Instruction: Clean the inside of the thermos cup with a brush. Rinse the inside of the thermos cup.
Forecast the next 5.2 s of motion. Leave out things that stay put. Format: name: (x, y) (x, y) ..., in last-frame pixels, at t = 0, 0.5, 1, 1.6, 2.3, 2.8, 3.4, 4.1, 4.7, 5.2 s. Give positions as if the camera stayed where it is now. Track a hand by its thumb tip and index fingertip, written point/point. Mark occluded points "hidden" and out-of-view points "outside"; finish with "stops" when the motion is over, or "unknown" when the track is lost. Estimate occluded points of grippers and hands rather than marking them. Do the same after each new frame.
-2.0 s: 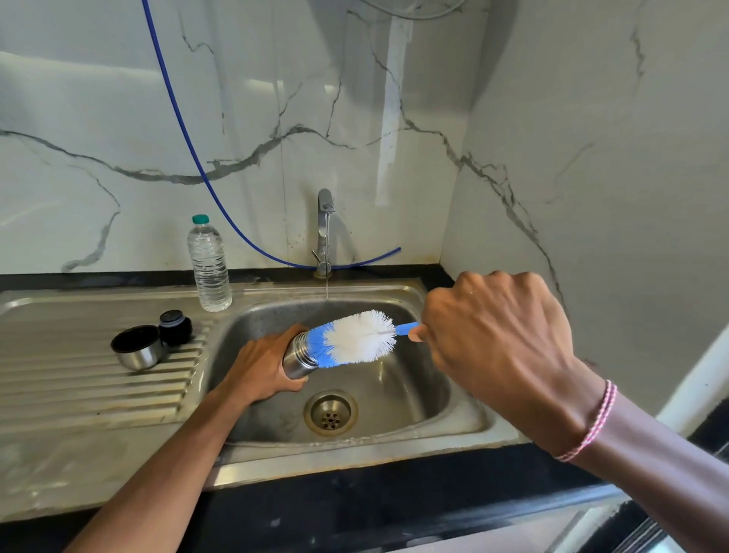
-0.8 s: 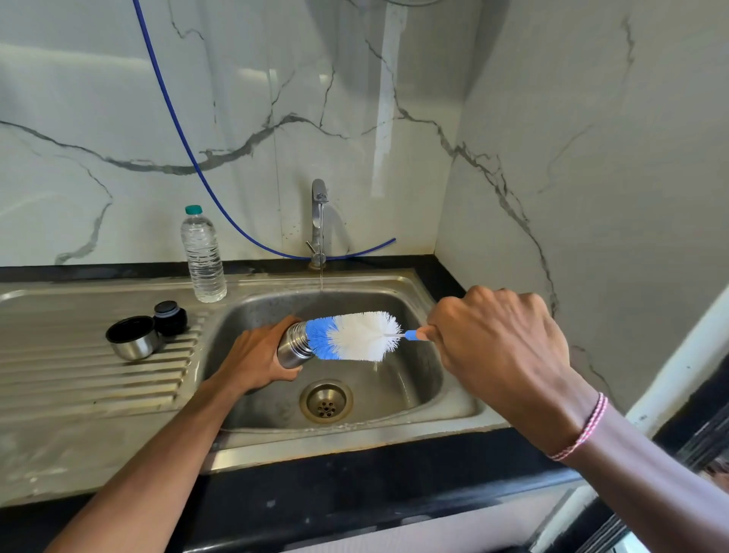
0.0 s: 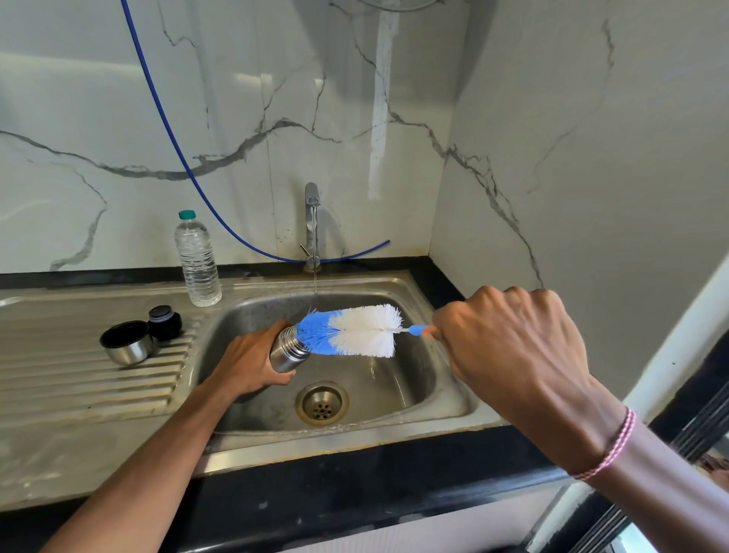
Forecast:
blue and white bottle brush: (368, 331) (365, 327) (367, 320) (372, 300) (314, 271) (327, 277) (221, 201) (156, 183) (172, 263) (172, 262)
stainless steel thermos: (277, 359) (277, 358) (275, 358) (268, 360) (250, 337) (250, 334) (235, 323) (212, 321) (235, 327) (239, 330)
left hand: (296, 379)/(293, 326) (297, 380)/(293, 325) (295, 379)/(291, 323) (294, 365)/(279, 316) (278, 322)/(246, 301) (277, 316)/(241, 298) (259, 298)/(222, 287) (232, 292)/(193, 285) (262, 303)/(229, 293) (264, 307)/(231, 296)
right hand: (461, 351)/(489, 347) (476, 358)/(479, 335) (491, 345)/(486, 337) (491, 327)/(499, 333) (381, 307)/(380, 296) (387, 321)/(386, 310) (297, 248)/(291, 236) (218, 221)/(218, 214) (248, 278)/(241, 271) (260, 276)/(251, 262)

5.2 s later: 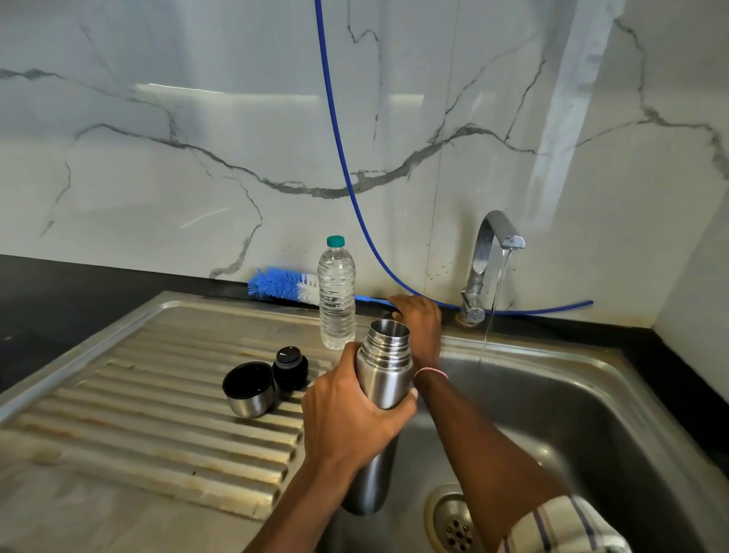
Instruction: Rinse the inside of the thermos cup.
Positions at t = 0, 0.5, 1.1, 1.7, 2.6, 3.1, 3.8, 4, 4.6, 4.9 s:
stainless steel thermos: (377, 418) (378, 418) (484, 454) (507, 470) (528, 535) (516, 498) (513, 504) (504, 459) (479, 412) (475, 416)
left hand: (416, 392)/(373, 362) (419, 391)/(376, 359) (461, 413)/(446, 380) (419, 382)/(413, 373) (426, 389)/(416, 375) (424, 388)/(415, 374) (423, 418)/(407, 388) (441, 428)/(431, 397) (456, 466)/(455, 415) (454, 463)/(453, 411)
right hand: (399, 319)/(392, 301) (434, 367)/(412, 349) (448, 472)/(467, 399) (466, 454)/(494, 406) (474, 480)/(486, 506) (491, 512)/(475, 459) (473, 461)/(515, 427) (467, 422)/(514, 387) (454, 395)/(492, 357) (451, 395)/(487, 355)

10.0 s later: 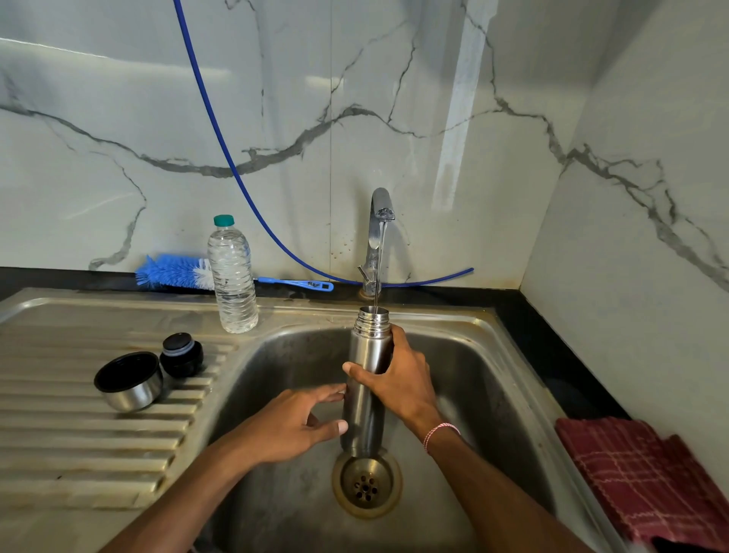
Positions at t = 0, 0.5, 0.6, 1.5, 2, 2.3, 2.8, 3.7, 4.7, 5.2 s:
stainless steel thermos: (366, 382) (366, 382) (366, 382) (379, 388) (420, 426) (423, 423) (423, 401) (417, 411) hidden hidden
right hand: (344, 366)/(377, 326) (343, 367)/(378, 326) (343, 367)/(378, 326) (355, 373)/(384, 339) (392, 407)/(420, 358) (394, 395)/(428, 355) (394, 377)/(434, 337) (389, 380)/(431, 346) unknown

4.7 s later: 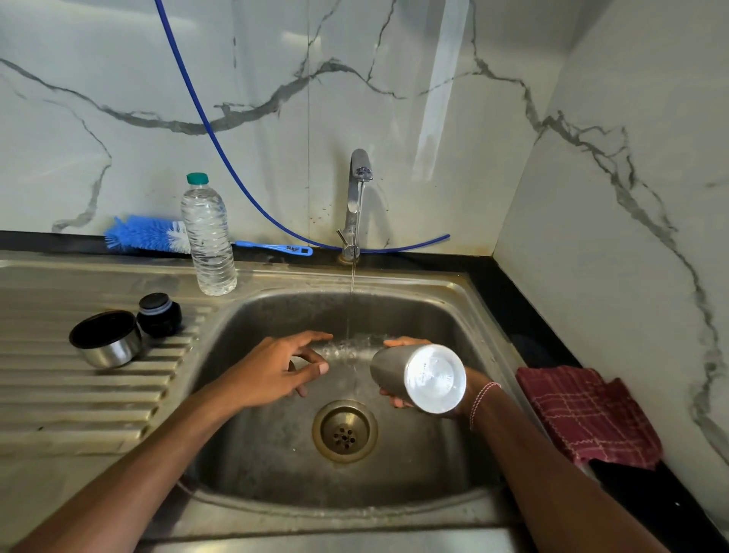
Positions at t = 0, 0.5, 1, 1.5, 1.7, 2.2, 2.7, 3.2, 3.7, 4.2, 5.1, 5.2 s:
stainless steel thermos: hidden hidden (404, 381) (368, 366) (332, 334) (323, 345) (320, 354) (317, 351) (311, 350) (320, 349) (328, 343) (328, 346)
left hand: (327, 368)/(333, 334) (328, 369)/(335, 335) (328, 371)/(335, 335) (363, 380)/(353, 350) (340, 381)/(319, 334) (318, 381)/(312, 354) (335, 392)/(310, 355) (328, 380)/(312, 356) (329, 384)/(307, 353) (327, 395)/(305, 344) (333, 401)/(307, 348) (328, 400)/(310, 353)

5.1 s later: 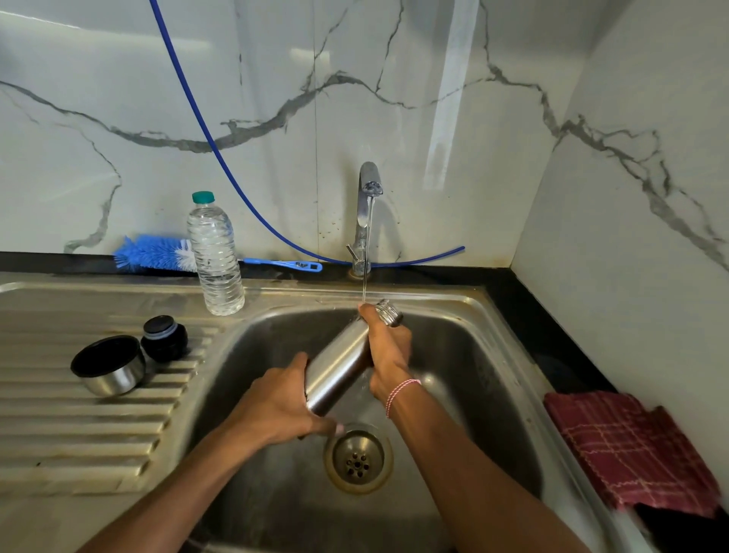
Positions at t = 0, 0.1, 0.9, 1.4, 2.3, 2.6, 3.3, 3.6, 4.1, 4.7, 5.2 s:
stainless steel thermos: (338, 365) (338, 368) (342, 362) (342, 356) (346, 346) (346, 348) (345, 341) (342, 338) (347, 335) (359, 329) (358, 331)
left hand: (345, 429)/(317, 371) (339, 428)/(320, 377) (339, 432)/(315, 373) (338, 421)/(320, 371) (345, 409)/(317, 373) (346, 413)/(314, 364) (350, 396)/(317, 371) (341, 401)/(318, 378) (354, 384)/(324, 364) (338, 346)/(320, 341) (335, 345)/(311, 337)
right hand: (353, 308)/(363, 324) (349, 313)/(360, 327) (354, 310)/(366, 325) (351, 305)/(357, 317) (346, 303)/(353, 318) (348, 308)/(356, 325) (335, 308)/(343, 324) (328, 309)/(338, 322) (336, 306)/(345, 324) (347, 308)/(355, 320) (342, 313)/(349, 325)

